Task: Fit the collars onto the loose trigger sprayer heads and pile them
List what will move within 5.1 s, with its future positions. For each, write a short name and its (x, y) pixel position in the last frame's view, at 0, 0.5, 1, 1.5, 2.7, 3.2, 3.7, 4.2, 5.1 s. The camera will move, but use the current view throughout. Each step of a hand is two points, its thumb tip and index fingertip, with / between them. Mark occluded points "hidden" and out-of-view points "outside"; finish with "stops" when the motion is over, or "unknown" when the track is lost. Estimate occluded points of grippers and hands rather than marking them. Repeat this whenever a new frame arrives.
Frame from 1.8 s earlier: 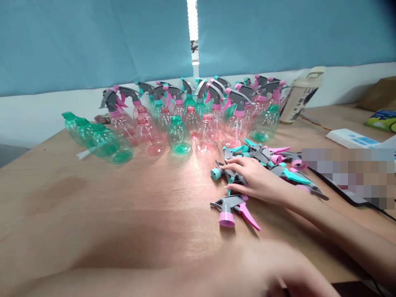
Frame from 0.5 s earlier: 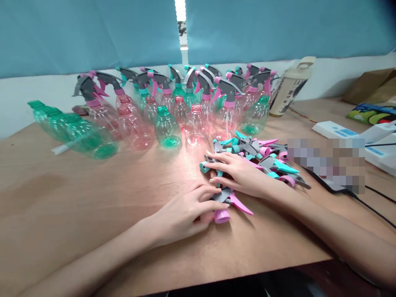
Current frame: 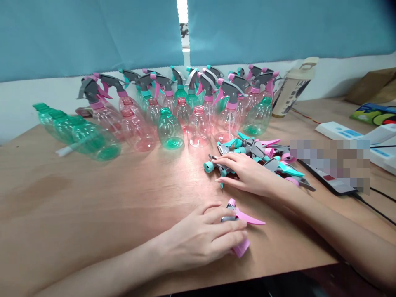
pink and grey trigger sprayer head: (238, 227) (210, 194) (199, 177) (202, 182) (203, 182) (206, 185) (208, 188) (209, 189) (203, 181)
teal and grey trigger sprayer head: (215, 168) (219, 169) (231, 169) (230, 167) stops
small white ring gasket: hidden (214, 200) (202, 180) (206, 186) (206, 185) (208, 190) (211, 193) (213, 194) (216, 190)
left hand: (236, 243)/(248, 241) (214, 204)/(221, 187) (203, 186)/(205, 173) (209, 191)/(210, 177) (206, 190)/(215, 174) (207, 195)/(217, 176) (211, 199)/(219, 189) (214, 200)/(221, 192) (204, 190)/(210, 182)
right hand: (219, 180)/(213, 165) (222, 180)/(214, 162) (227, 168)/(227, 161) (217, 189)/(210, 186) (215, 192)/(207, 186) (215, 195)/(210, 188) (216, 197)/(213, 190) (218, 193)/(212, 192) (224, 186)/(225, 193)

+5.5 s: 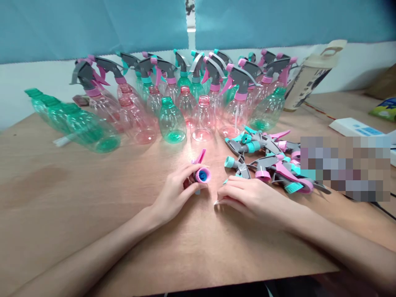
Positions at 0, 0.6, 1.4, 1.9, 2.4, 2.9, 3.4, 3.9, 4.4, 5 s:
pink and grey trigger sprayer head: (200, 173) (202, 174) (212, 188) (212, 187) (212, 188) (214, 189) (213, 188) (213, 189) (211, 184) (216, 189)
small white ring gasket: (217, 203) (216, 198) (217, 192) (215, 191) (216, 194) (217, 194) (218, 193) (216, 190) (214, 187) (218, 193)
left hand: (204, 183)/(209, 173) (205, 185)/(209, 174) (214, 200)/(224, 185) (214, 198)/(223, 185) (214, 198)/(224, 186) (215, 199)/(223, 193) (216, 198)/(225, 191) (218, 200)/(223, 198) (213, 193)/(223, 178) (220, 200)/(224, 196)
right hand: (224, 200)/(224, 205) (222, 201)/(224, 199) (225, 192)/(226, 186) (227, 194)/(224, 176) (227, 194)/(223, 182) (222, 197)/(219, 185) (224, 192)/(215, 177) (223, 195)/(218, 191) (225, 188)/(223, 183) (219, 198)/(232, 196)

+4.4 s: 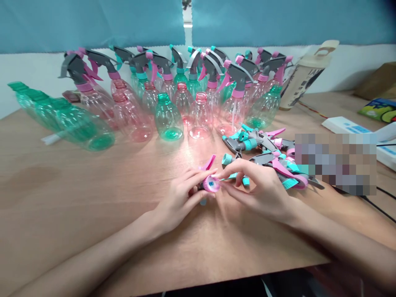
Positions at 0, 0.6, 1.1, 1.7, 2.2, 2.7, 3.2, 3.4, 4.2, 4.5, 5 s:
pink and grey trigger sprayer head: (209, 181) (213, 186) (213, 185) (205, 183) (152, 163) (148, 159) stops
teal and grey trigger sprayer head: (231, 161) (231, 161) (231, 161) (231, 161) (235, 171) (231, 166) (205, 187) (199, 190) (186, 187) (184, 189) (182, 193)
left hand: (211, 190)/(221, 175) (218, 197)/(222, 193) (215, 196)/(223, 182) (208, 195)/(213, 180) (158, 172)/(163, 151) (193, 191)/(195, 183) (203, 189)/(204, 167) (203, 191)/(204, 173) (193, 186)/(191, 175) (194, 190)/(190, 178) (192, 194)/(188, 178)
right hand: (223, 185)/(221, 180) (217, 195)/(230, 192) (217, 193)/(228, 182) (213, 194)/(218, 185) (240, 177)/(239, 172) (222, 166)/(222, 161) (215, 194)/(208, 176) (211, 199)/(202, 178) (192, 231)/(185, 187) (191, 219)/(180, 191) (193, 207)/(185, 205)

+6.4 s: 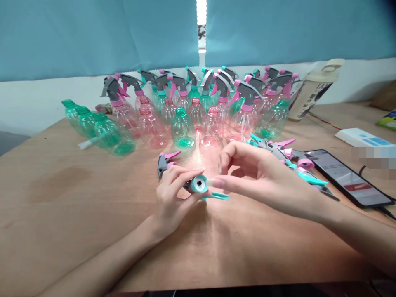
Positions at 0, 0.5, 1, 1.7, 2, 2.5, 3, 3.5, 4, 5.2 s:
teal and grey trigger sprayer head: (198, 186) (194, 189) (191, 186) (194, 185) (196, 188) (198, 191) (201, 194) (201, 192) (200, 192) (204, 195)
small white ring gasket: (199, 184) (198, 189) (194, 184) (197, 183) (199, 186) (202, 190) (204, 194) (205, 191) (206, 187) (205, 192)
left hand: (207, 189)/(204, 173) (201, 184)/(200, 178) (203, 186)/(195, 175) (207, 190)/(198, 176) (209, 193)/(200, 179) (207, 192)/(202, 183) (206, 195)/(203, 189) (205, 193)/(206, 182) (213, 198)/(209, 179) (215, 202)/(211, 183)
right hand: (213, 188)/(219, 183) (219, 216)/(197, 195) (211, 180)/(193, 189) (205, 204)/(201, 191) (204, 204)/(204, 195) (204, 201)/(209, 194) (206, 203)/(204, 192) (204, 203)/(210, 201) (214, 191)/(214, 196) (217, 182)/(214, 184)

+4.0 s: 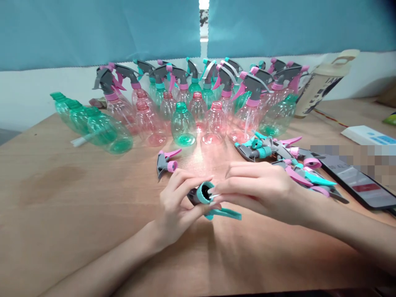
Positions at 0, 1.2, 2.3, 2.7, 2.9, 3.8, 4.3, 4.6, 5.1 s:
teal and grey trigger sprayer head: (204, 196) (208, 198) (215, 206) (215, 203) (216, 205) (215, 206) (214, 204) (214, 206) (211, 205)
small white ring gasket: (212, 191) (210, 195) (217, 203) (217, 201) (218, 202) (217, 203) (216, 202) hidden hidden
left hand: (218, 202)/(214, 181) (221, 207)/(216, 185) (226, 215)/(221, 198) (226, 212)/(222, 197) (230, 216)/(223, 197) (230, 214)/(223, 195) (229, 211)/(222, 191) (228, 214)/(221, 195) (221, 204)/(218, 194)
right hand: (221, 197)/(220, 201) (225, 187)/(221, 188) (233, 205)/(210, 176) (231, 203)/(210, 180) (230, 203)/(212, 182) (229, 205)/(223, 193) (227, 196)/(217, 175) (225, 202)/(219, 186) (223, 199)/(225, 186)

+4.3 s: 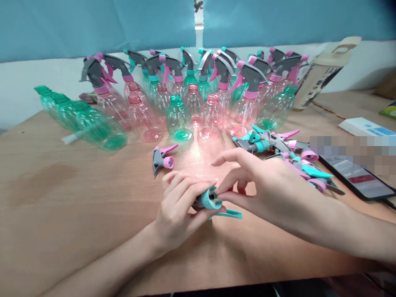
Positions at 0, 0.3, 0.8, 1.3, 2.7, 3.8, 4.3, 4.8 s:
teal and grey trigger sprayer head: (210, 200) (210, 202) (207, 201) (209, 201) (211, 199) (210, 199) (204, 202) (149, 195)
left hand: (226, 207)/(218, 186) (225, 209)/(217, 191) (218, 200)/(214, 189) (225, 210)/(215, 195) (222, 202)/(217, 197) (224, 207)/(216, 193) (213, 204)/(211, 182) (161, 200)/(151, 190)
right hand: (223, 191)/(213, 170) (221, 197)/(215, 182) (219, 195)/(221, 182) (220, 194)/(224, 197) (232, 196)/(233, 204) (223, 193)/(220, 191) (239, 209)/(237, 199) (235, 211)/(231, 195)

